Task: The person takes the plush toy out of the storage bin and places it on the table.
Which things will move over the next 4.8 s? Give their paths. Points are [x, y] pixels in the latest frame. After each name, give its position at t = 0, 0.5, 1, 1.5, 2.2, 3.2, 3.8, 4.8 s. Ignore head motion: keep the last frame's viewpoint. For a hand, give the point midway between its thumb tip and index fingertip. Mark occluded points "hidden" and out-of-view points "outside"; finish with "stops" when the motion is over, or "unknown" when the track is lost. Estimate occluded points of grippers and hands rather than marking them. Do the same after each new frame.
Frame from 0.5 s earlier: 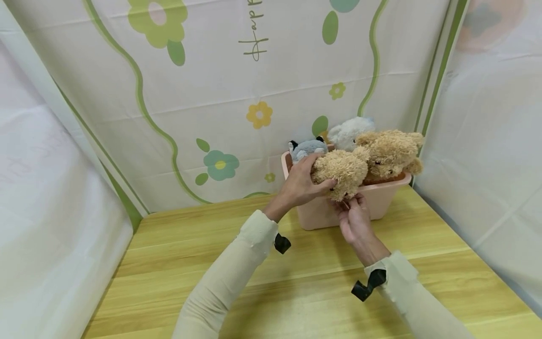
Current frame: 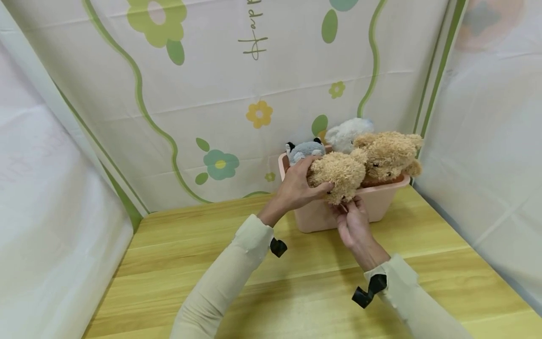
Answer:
tan teddy bear: [336, 179] [336, 178] [336, 179] [335, 179] [336, 179] [337, 180] [336, 178] [327, 168]
left hand: [329, 171] [329, 173] [329, 173] [329, 173] [329, 174] [331, 170] [329, 164] [321, 144]

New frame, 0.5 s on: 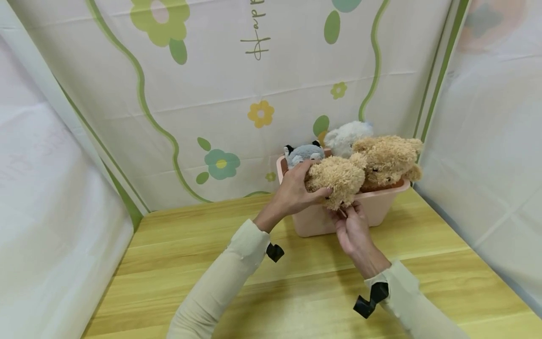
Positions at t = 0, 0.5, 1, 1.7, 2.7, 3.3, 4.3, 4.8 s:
tan teddy bear: [335, 183] [335, 183] [335, 183] [336, 183] [337, 183] [336, 181] [327, 172] [313, 154]
left hand: [328, 177] [328, 178] [328, 178] [327, 178] [330, 175] [328, 168] [320, 148] [297, 120]

